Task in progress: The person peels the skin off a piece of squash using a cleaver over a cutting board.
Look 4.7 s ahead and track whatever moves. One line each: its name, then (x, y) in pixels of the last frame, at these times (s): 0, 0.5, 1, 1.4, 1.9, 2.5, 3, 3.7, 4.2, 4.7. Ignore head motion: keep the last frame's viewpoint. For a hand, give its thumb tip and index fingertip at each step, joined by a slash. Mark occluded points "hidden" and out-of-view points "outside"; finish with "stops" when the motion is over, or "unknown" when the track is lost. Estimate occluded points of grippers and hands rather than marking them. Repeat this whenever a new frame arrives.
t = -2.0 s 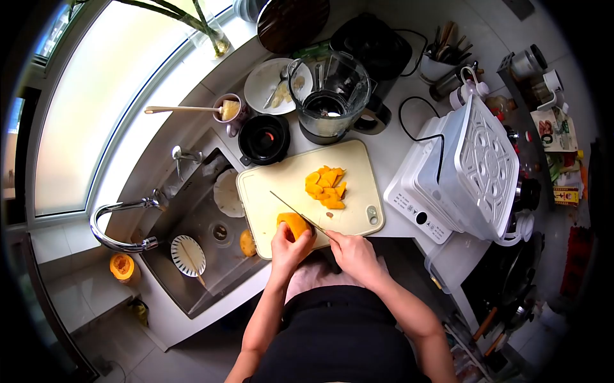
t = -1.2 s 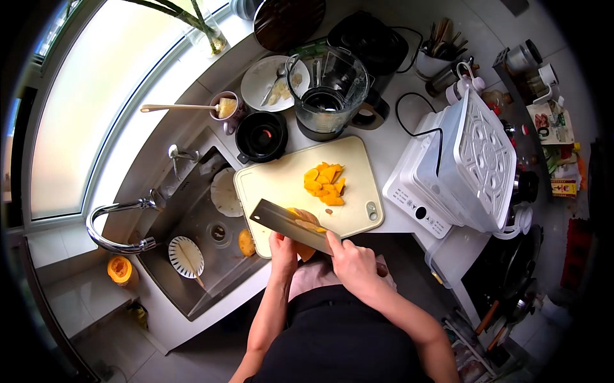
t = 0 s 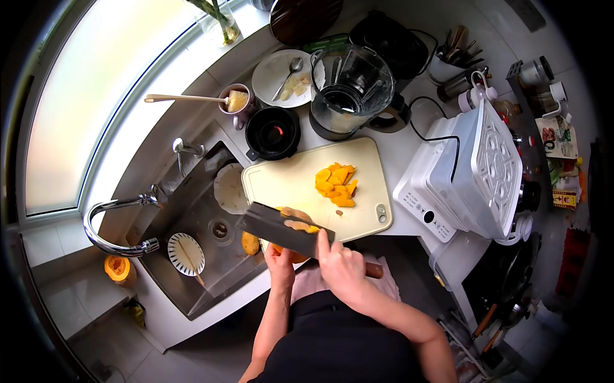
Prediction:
partly peeled orange squash piece: (292, 236) (292, 245) (293, 235) (297, 236) (298, 244) (301, 245) (304, 247) (303, 242) (294, 236) (292, 232)
steel cleaver with wooden handle: (293, 232) (305, 243) (304, 252) (286, 242) (310, 248) (312, 247) (296, 222) (327, 227) (314, 221) (338, 244)
left hand: (290, 240)/(286, 230) (296, 256)/(283, 238) (288, 241)/(286, 231) (302, 244)/(297, 236) (304, 247)/(295, 238) (307, 249)/(297, 238) (312, 252)/(301, 241) (279, 230)/(287, 221) (304, 247)/(298, 237) (295, 236)/(294, 226)
right hand: (328, 252)/(325, 229) (342, 265)/(339, 245) (349, 272)/(341, 251) (330, 262)/(323, 236) (354, 268)/(346, 248) (354, 270)/(351, 253) (331, 244)/(329, 230) (357, 254)/(355, 246) (341, 245)/(340, 238) (373, 269)/(369, 253)

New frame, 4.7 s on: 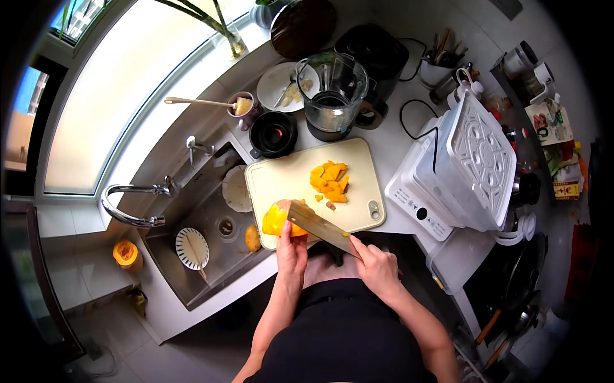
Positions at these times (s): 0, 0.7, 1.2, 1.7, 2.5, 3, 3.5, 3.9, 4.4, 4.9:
partly peeled orange squash piece: (285, 219) (274, 232) (274, 236) (290, 223) (298, 224) (302, 223) (299, 238) (301, 223) (301, 226) (296, 232)
steel cleaver with wooden handle: (323, 229) (291, 217) (288, 219) (292, 239) (299, 245) (291, 240) (326, 220) (293, 244) (303, 234) (334, 217)
left hand: (286, 222)/(287, 215) (247, 225)/(267, 219) (267, 236)/(251, 228) (271, 232)/(268, 227) (280, 236)/(280, 229) (286, 237)/(284, 229) (287, 238)/(275, 233) (285, 233)/(286, 224) (289, 235)/(280, 227) (288, 236)/(272, 227)
right hand: (358, 255)/(354, 239) (318, 241)/(317, 229) (319, 244)/(315, 230) (335, 253)/(321, 236) (337, 252)/(326, 236) (330, 243)/(318, 229) (356, 230)/(350, 218) (331, 245)/(319, 232) (341, 236)/(331, 222) (360, 234)/(358, 223)

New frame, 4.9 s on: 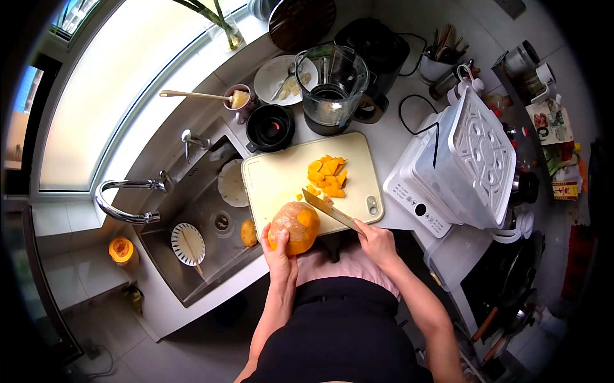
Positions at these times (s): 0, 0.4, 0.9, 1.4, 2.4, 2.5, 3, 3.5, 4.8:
steel cleaver with wooden handle: (332, 213) (292, 241) (298, 226) (303, 222) (306, 227) (302, 228) (299, 223) (289, 196) (291, 203)
left hand: (285, 231)/(269, 222) (287, 233)/(283, 224) (289, 227)/(275, 220) (296, 224)/(277, 217) (288, 236)/(273, 227) (288, 237)/(274, 227) (289, 234)/(276, 226) (294, 236)/(275, 227) (292, 238)/(274, 226)
right hand: (358, 230)/(357, 219) (334, 247)/(322, 231) (335, 233)/(326, 217) (340, 229)/(332, 213) (339, 242)/(336, 229) (337, 243)/(334, 231) (334, 241)/(332, 223) (320, 214)/(322, 212) (325, 224)/(327, 220)

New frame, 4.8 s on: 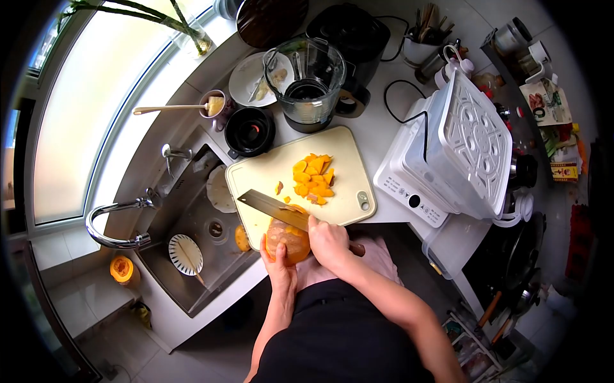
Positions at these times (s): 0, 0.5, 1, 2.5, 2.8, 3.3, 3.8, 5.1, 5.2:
steel cleaver with wooden handle: (278, 210) (287, 190) (288, 240) (288, 233) (288, 234) (270, 212) (293, 233) (279, 226) (268, 219)
left hand: (283, 245)/(264, 233) (271, 247)/(260, 237) (276, 246)/(265, 236) (285, 241)/(264, 231) (287, 240)/(266, 228) (286, 239)/(265, 227) (293, 244)/(269, 230) stops
right hand: (314, 228)/(316, 223) (321, 214)/(317, 205) (330, 246)/(319, 229) (328, 238)/(320, 222) (331, 243)/(323, 227) (308, 222)/(307, 215) (339, 245)/(330, 228) (319, 237)/(318, 222) (309, 225)/(311, 215)

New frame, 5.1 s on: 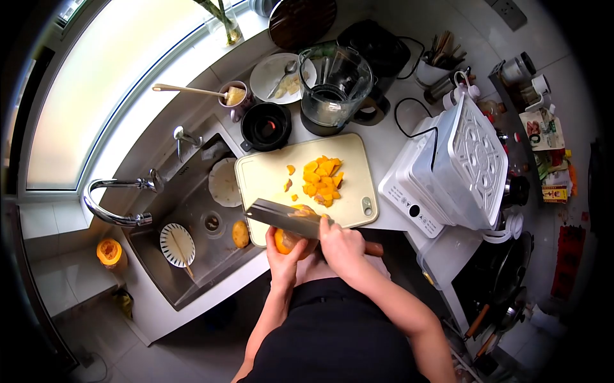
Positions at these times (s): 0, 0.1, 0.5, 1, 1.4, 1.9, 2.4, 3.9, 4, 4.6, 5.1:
steel cleaver with wooden handle: (290, 220) (279, 212) (308, 216) (303, 235) (296, 233) (295, 205) (302, 233) (297, 229) (296, 228) (299, 221) (296, 220)
left hand: (307, 242)/(281, 223) (305, 240)/(278, 221) (298, 252)/(270, 234) (292, 244)/(273, 235) (289, 242)/(274, 235) (291, 242)/(273, 234) (292, 242)/(271, 231) (300, 249)/(270, 230) (298, 249)/(269, 230) (301, 245)/(271, 227) (301, 243)/(271, 228)
right hand: (328, 234)/(328, 219) (319, 222)/(321, 212) (344, 238)/(341, 229) (340, 253)/(336, 238) (333, 250)/(330, 234) (329, 224)/(327, 217) (342, 246)/(335, 230) (337, 243)/(332, 226) (336, 239)/(332, 227) stops

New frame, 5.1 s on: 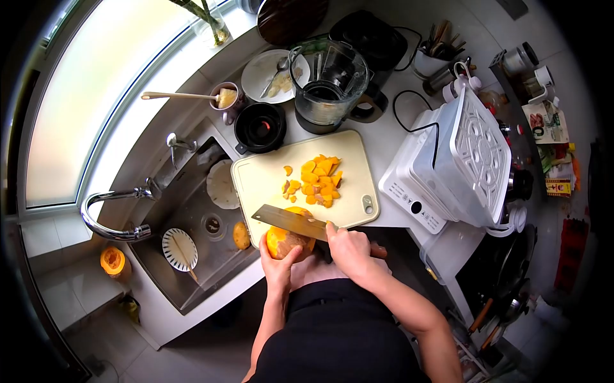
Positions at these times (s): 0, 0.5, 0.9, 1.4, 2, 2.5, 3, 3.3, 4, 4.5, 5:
steel cleaver with wooden handle: (296, 223) (304, 226) (301, 199) (308, 233) (301, 229) (285, 222) (295, 225) (299, 223) (298, 218) (292, 212) (305, 216)
left hand: (301, 247)/(270, 232) (300, 247)/(271, 233) (294, 246)/(269, 236) (291, 249)/(269, 235) (290, 249)/(269, 234) (293, 248)/(269, 232) (290, 244)/(267, 230) stops
right hand: (335, 240)/(332, 225) (342, 241)/(341, 225) (336, 222)/(332, 213) (346, 248)/(342, 234) (339, 244)/(335, 233) (322, 240)/(323, 227) (334, 242)/(333, 233) (335, 239)/(337, 236) (337, 236)/(337, 225) (329, 230)/(329, 220) (344, 230)/(342, 222)

